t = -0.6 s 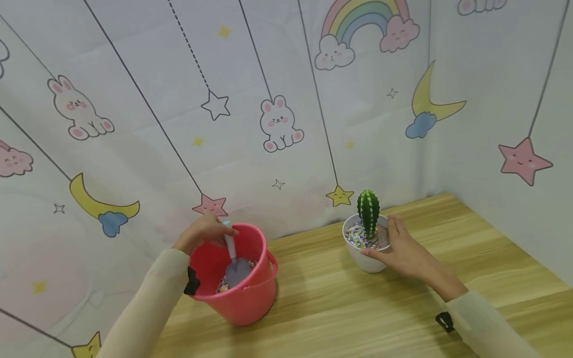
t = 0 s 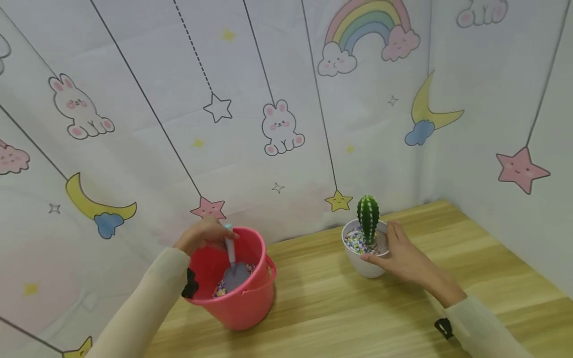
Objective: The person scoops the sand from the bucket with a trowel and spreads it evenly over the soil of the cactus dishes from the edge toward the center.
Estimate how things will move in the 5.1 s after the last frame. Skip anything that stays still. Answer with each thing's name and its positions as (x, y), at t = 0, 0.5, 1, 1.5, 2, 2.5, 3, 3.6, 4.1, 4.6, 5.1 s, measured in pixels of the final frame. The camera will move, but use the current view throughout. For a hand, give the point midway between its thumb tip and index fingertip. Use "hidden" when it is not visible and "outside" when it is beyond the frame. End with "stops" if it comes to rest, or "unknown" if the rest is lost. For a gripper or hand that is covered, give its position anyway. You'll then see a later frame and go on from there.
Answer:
light blue toy trowel: (234, 266) (233, 265) (236, 266) (241, 267) (244, 268) (246, 266) (247, 266) (240, 264) (235, 262) (228, 260) (221, 254)
left hand: (235, 236) (234, 236) (237, 238) (240, 240) (242, 240) (244, 238) (242, 237) (231, 234) (221, 235) (210, 233) (197, 231)

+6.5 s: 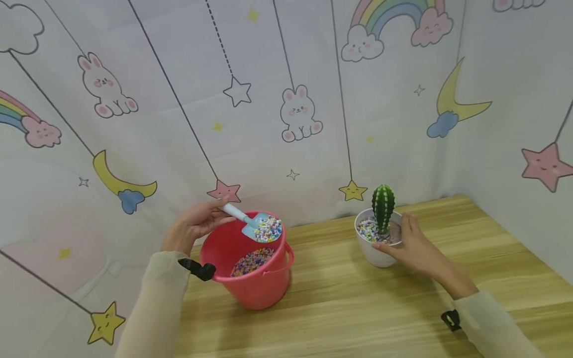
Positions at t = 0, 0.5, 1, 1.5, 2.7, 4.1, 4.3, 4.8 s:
light blue toy trowel: (250, 222) (266, 215) (277, 212) (293, 209) (333, 210) (336, 216) stops
left hand: (227, 199) (239, 193) (250, 190) (265, 187) (306, 188) (311, 195) stops

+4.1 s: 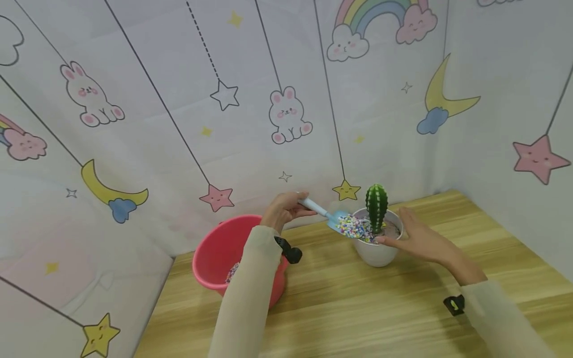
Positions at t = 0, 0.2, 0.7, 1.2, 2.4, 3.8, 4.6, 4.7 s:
light blue toy trowel: (329, 217) (330, 217) (330, 215) (331, 215) (333, 214) (340, 212) (340, 205) (340, 205)
left hand: (304, 196) (304, 195) (304, 194) (305, 192) (308, 190) (321, 186) (321, 181) (322, 181)

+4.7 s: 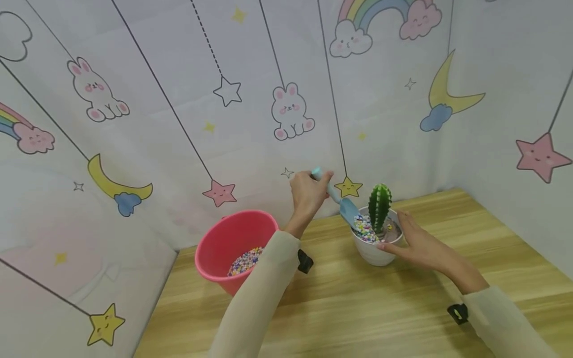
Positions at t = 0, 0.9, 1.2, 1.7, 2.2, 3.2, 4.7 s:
light blue toy trowel: (341, 202) (337, 193) (322, 190) (265, 193) (218, 209) (227, 232) (244, 245)
left hand: (323, 178) (319, 173) (301, 165) (236, 162) (198, 177) (216, 208) (240, 221)

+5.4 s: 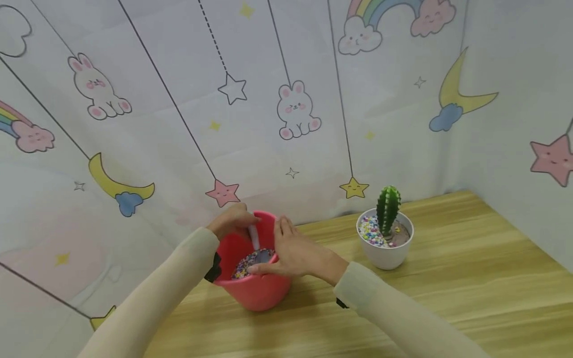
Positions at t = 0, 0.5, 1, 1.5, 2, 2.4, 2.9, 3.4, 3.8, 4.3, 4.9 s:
light blue toy trowel: (257, 249) (259, 249) (263, 248) (257, 245) (251, 241) (248, 239) (243, 236) (232, 233) stops
left hand: (255, 222) (254, 219) (254, 214) (246, 214) (235, 214) (227, 214) (220, 214) (207, 214) (205, 212) (201, 212) (200, 213)

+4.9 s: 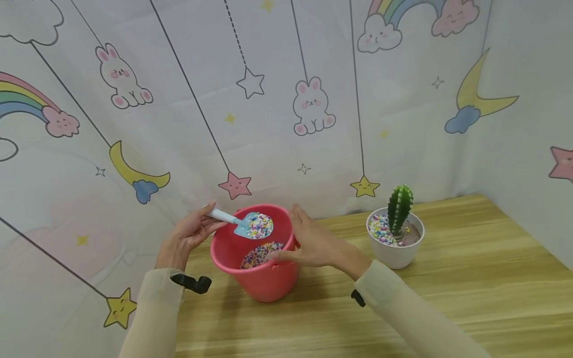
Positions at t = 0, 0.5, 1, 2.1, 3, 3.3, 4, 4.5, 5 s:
light blue toy trowel: (242, 223) (249, 222) (270, 218) (324, 210) (356, 214) (359, 216) (353, 219) stops
left hand: (214, 204) (219, 202) (239, 196) (289, 186) (318, 189) (322, 192) (319, 196) stops
right hand: (273, 232) (294, 230) (341, 225) (410, 213) (403, 222) (399, 223) (400, 227) stops

